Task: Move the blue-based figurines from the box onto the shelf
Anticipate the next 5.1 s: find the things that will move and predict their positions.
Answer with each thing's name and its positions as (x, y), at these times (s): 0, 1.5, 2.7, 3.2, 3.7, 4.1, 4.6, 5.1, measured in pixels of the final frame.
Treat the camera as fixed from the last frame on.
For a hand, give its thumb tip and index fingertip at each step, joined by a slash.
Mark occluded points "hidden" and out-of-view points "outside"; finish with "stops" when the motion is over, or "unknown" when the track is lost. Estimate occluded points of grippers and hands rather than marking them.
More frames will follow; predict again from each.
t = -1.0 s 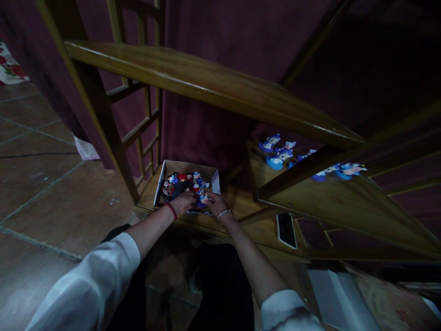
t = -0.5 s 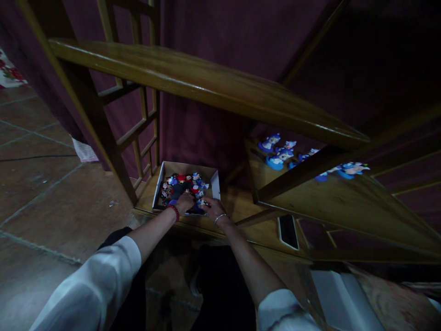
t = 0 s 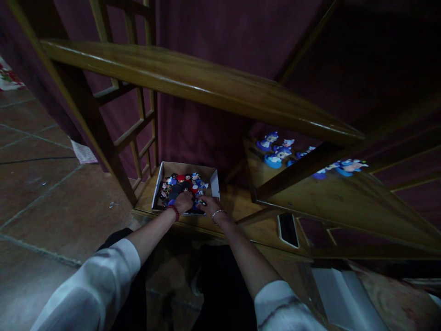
white and blue figurine on indigo base: (201, 202) hidden hidden (200, 200) (201, 197) (201, 195) (202, 201) (205, 211)
left hand: (190, 202)/(193, 203) (191, 204)/(195, 204) (192, 204)/(196, 203) (190, 205)/(194, 203) (198, 200)/(199, 195) (196, 200)/(198, 196) (198, 205)/(198, 202) (209, 217)/(207, 211)

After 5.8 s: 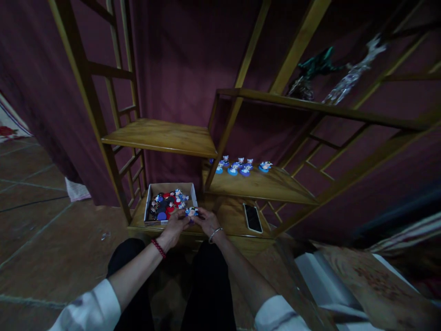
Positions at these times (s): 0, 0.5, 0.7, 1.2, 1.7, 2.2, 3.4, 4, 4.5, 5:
white and blue figurine on indigo base: (192, 213) (208, 221) (217, 223) (248, 219) (271, 205) (277, 190) (277, 179) (273, 175) (278, 175) (280, 174)
left hand: (193, 217)/(190, 212) (210, 226)/(211, 222) (220, 227)/(220, 224) (250, 226)/(250, 217) (271, 211)/(271, 206) (280, 199)/(283, 196) (278, 190)/(282, 185) (270, 189)/(278, 185) (274, 190)/(283, 189) (279, 190)/(286, 190)
right hand: (191, 218)/(191, 212) (207, 226)/(206, 221) (217, 227)/(215, 222) (249, 229)/(245, 217) (272, 216)/(267, 206) (277, 200)/(274, 192) (273, 186)/(275, 182) (270, 181)/(271, 177) (273, 180)/(273, 176) (278, 179)/(279, 174)

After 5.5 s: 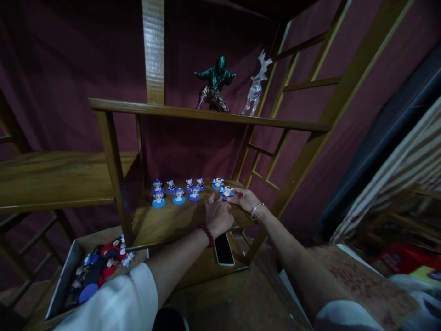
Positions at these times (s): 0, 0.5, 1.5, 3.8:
left hand: (228, 213)/(232, 212) (227, 213)/(232, 211) (229, 212)/(231, 208) (211, 258)/(217, 253)

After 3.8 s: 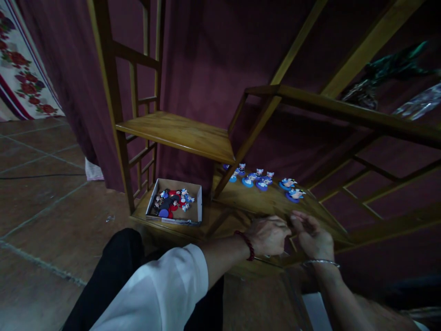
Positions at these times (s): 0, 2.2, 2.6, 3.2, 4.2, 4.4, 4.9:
round indigo figurine base: (163, 213) hidden hidden (165, 211) (173, 213) (173, 213) (177, 213)
left hand: (285, 241)/(290, 241) (172, 212)/(175, 210) (167, 209)/(171, 206) (163, 206)/(164, 205) (170, 210)/(174, 208) (171, 210)/(174, 208) (175, 210)/(178, 208)

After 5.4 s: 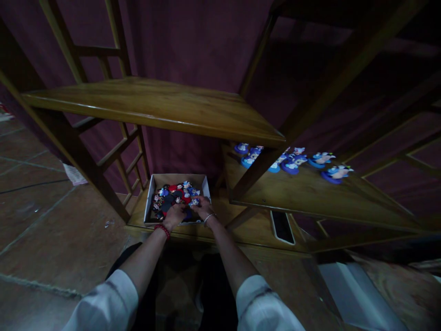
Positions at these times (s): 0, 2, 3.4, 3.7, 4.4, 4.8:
small white and purple figurine: (194, 202) (194, 203) hidden hidden (188, 204) (187, 207)
left hand: (185, 216)/(188, 210) (186, 211)/(188, 208) (186, 211)/(189, 212) (187, 205)/(189, 201) (187, 205)/(188, 204) (187, 207)/(186, 205)

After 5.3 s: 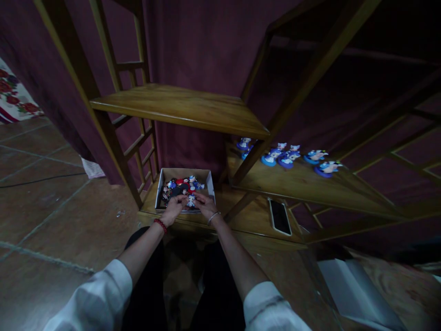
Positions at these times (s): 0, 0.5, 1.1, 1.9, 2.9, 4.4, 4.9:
small white and purple figurine: (191, 200) (192, 203) (193, 204) (197, 203) (201, 198) (198, 199) (198, 199)
left hand: (191, 199)/(191, 198) (192, 203)/(192, 200) (194, 208)/(193, 201) (197, 207)/(195, 201) (190, 204)/(194, 202) (192, 202)/(193, 203) unknown

